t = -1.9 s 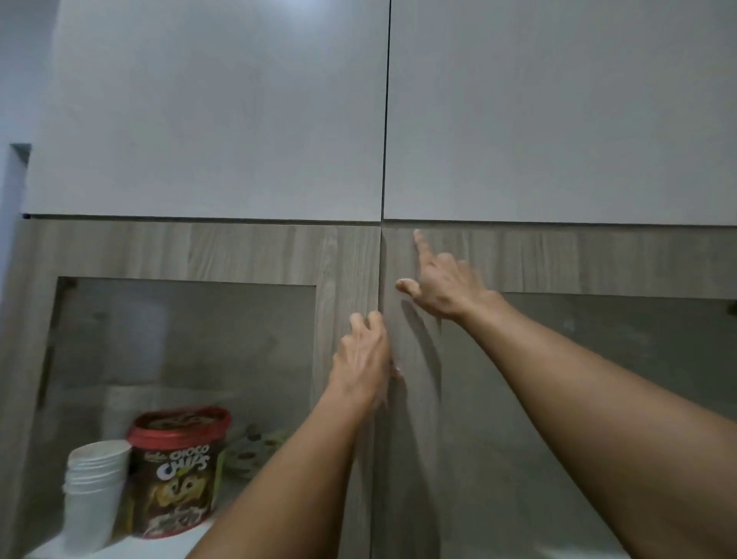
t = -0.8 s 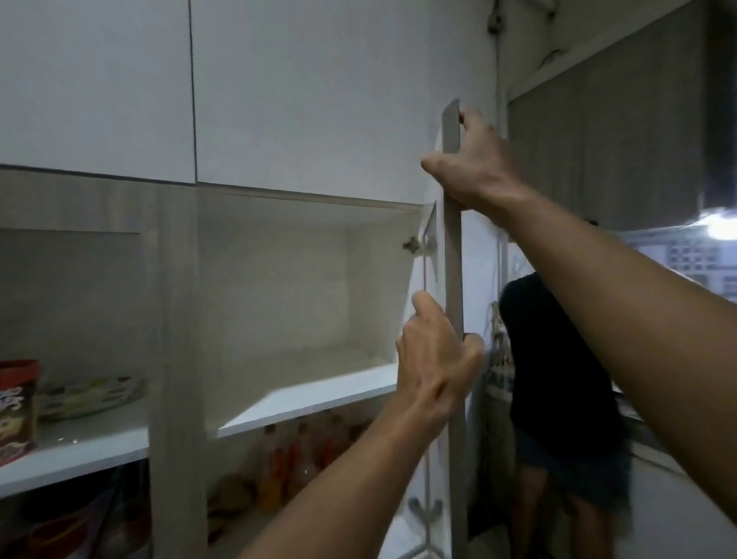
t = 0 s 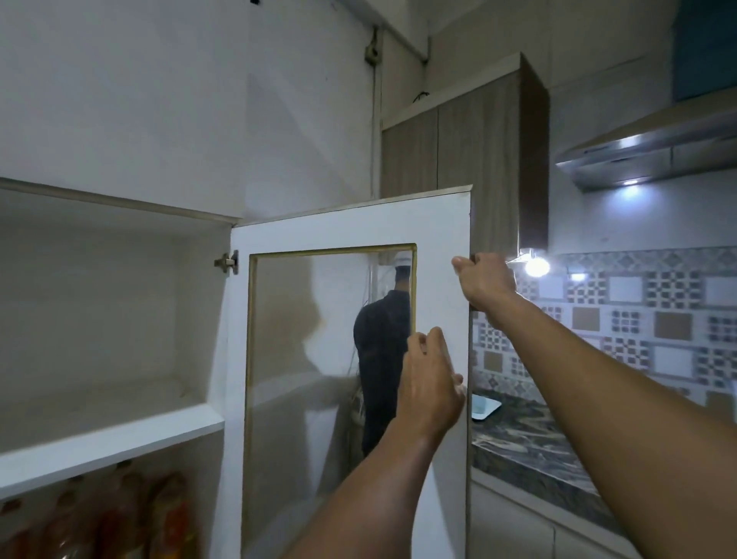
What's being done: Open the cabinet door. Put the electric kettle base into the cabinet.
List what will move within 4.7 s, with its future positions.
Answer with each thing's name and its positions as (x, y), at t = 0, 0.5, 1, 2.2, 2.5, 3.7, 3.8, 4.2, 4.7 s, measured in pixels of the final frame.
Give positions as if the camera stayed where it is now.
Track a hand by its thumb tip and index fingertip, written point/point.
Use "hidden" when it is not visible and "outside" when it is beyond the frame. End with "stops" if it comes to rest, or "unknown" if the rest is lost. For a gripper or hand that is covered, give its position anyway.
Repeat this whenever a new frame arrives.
wood-framed glass cabinet door: (343, 392) (201, 408) stops
round black kettle base: hidden hidden hidden hidden hidden outside (65, 423) (111, 404) (100, 413)
left hand: (462, 373)/(445, 328) (364, 421)/(353, 362) outside unknown
right hand: (459, 257)/(463, 269) (405, 283)/(408, 267) outside unknown

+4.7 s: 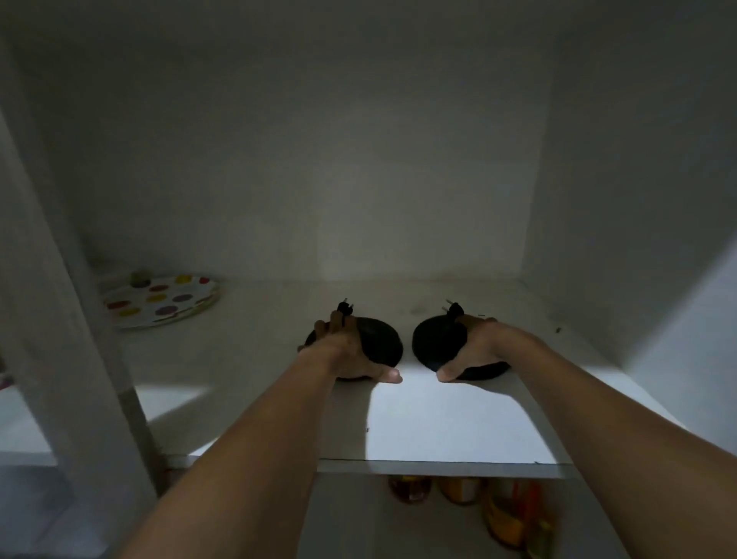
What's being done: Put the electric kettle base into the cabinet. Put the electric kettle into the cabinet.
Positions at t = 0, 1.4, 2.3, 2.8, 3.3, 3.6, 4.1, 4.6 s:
round black kettle base: (356, 347) hidden hidden hidden (360, 366) stops
steel electric kettle with black lid: hidden hidden hidden hidden hidden hidden (350, 302) (353, 278)
steel electric kettle with silver-rimmed lid: hidden hidden hidden hidden hidden outside (527, 268) (459, 273)

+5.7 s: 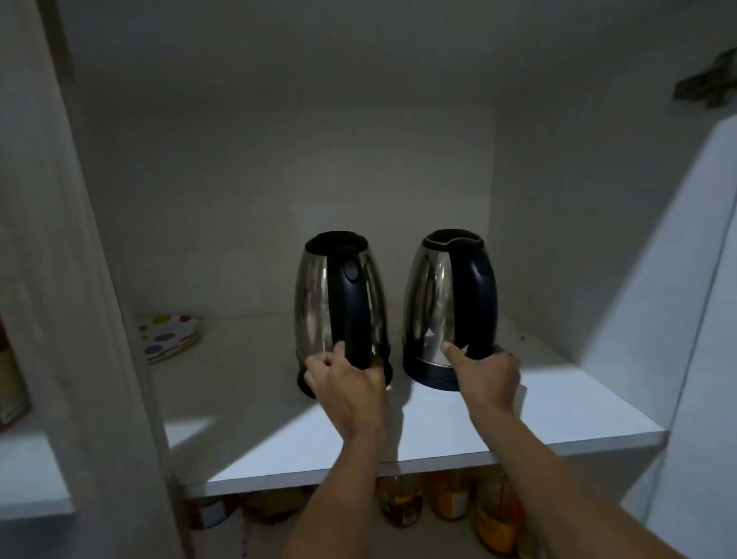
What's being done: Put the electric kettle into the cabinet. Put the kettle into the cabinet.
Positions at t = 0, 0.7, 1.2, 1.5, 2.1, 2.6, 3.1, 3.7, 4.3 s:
round black kettle base: (343, 386) (360, 348) (369, 322) (362, 331) stops
round black kettle base: (444, 376) (435, 351) (425, 323) stops
steel electric kettle with black lid: (341, 309) (356, 289) (356, 275) stops
steel electric kettle with silver-rimmed lid: (450, 304) (443, 289) (427, 273) (421, 274) stops
left hand: (366, 358)/(351, 347) (372, 339)/(357, 333) (371, 312)/(357, 309) (364, 339)/(328, 330) outside unknown
right hand: (439, 344)/(459, 358) (431, 341)/(448, 333) (418, 311)/(447, 311) (429, 333)/(455, 323) outside unknown

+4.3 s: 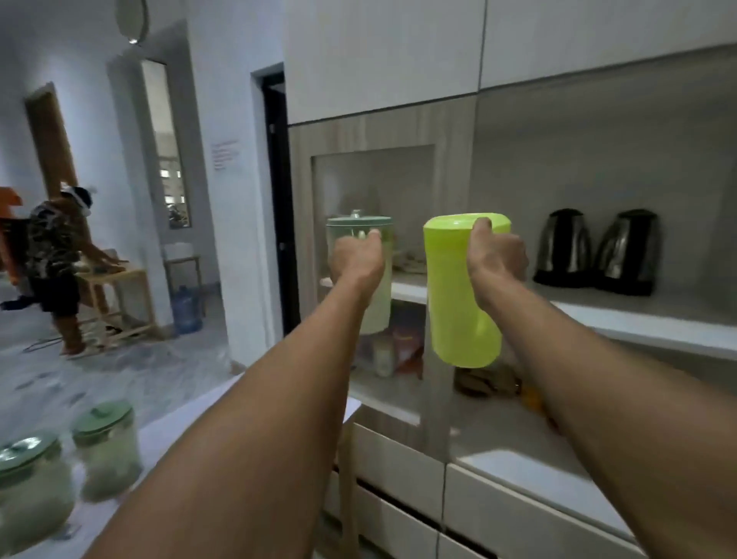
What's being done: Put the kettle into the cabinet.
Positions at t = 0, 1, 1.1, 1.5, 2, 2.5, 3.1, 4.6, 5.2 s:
lime-yellow plastic pitcher: (465, 289) (530, 234) (522, 232) (503, 243) (499, 240) stops
clear pitcher with green lid: (359, 272) (482, 228) (477, 229) (467, 244) (471, 240) stops
left hand: (373, 230)/(373, 252) (488, 215)/(485, 224) (484, 215)/(476, 225) (473, 234)/(465, 241) (475, 228)/(472, 241) (486, 232)/(471, 235) (466, 235)/(456, 241) outside outside
right hand: (487, 218)/(484, 244) (542, 194)/(533, 214) (532, 194)/(529, 214) (511, 210)/(509, 225) (506, 208)/(499, 227) (523, 216)/(522, 234) (509, 237)/(508, 257) outside outside

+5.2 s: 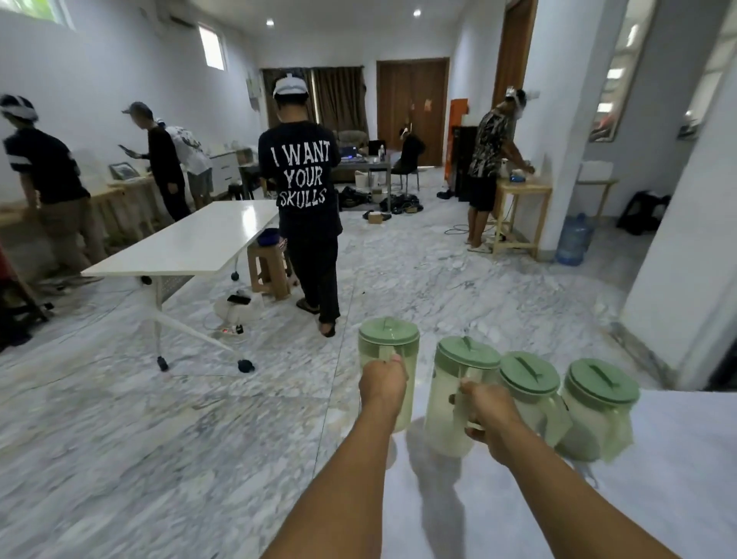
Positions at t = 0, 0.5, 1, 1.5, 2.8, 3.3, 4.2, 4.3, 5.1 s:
clear pitcher with green lid: (388, 371) (521, 312) hidden hidden hidden hidden hidden hidden hidden
clear pitcher with green lid: (461, 394) outside hidden hidden hidden hidden hidden hidden hidden
left hand: (395, 356)/(407, 375) (562, 267)/(548, 294) unknown
right hand: (461, 381)/(455, 389) outside unknown

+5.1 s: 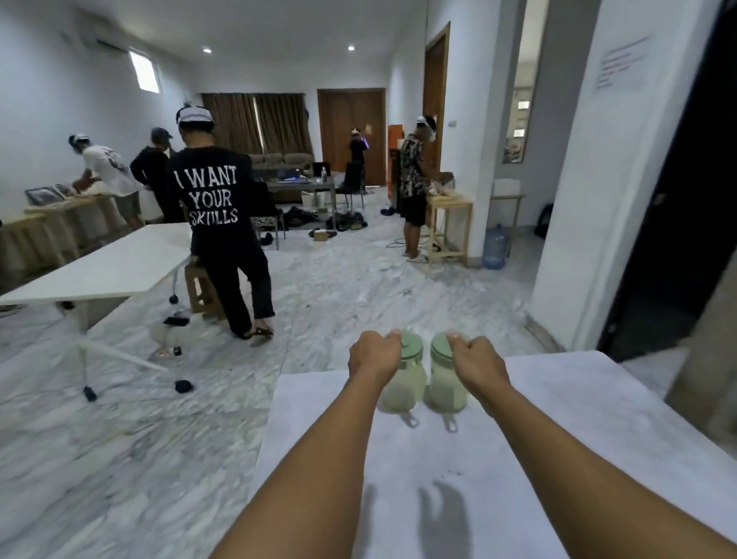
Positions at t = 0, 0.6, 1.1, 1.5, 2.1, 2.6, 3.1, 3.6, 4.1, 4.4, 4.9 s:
clear pitcher with green lid: (404, 371) (401, 361) (391, 358) (412, 299) outside hidden hidden hidden hidden hidden hidden
clear pitcher with green lid: (448, 372) (450, 364) (453, 370) (508, 324) hidden hidden hidden hidden hidden hidden hidden
left hand: (393, 327)/(374, 341) (428, 354)/(421, 372) (395, 334)/(408, 347) (413, 267)/(432, 287) unknown
right hand: (455, 332)/(464, 349) (443, 356)/(455, 380) (458, 338)/(446, 355) (515, 286)/(500, 303) unknown

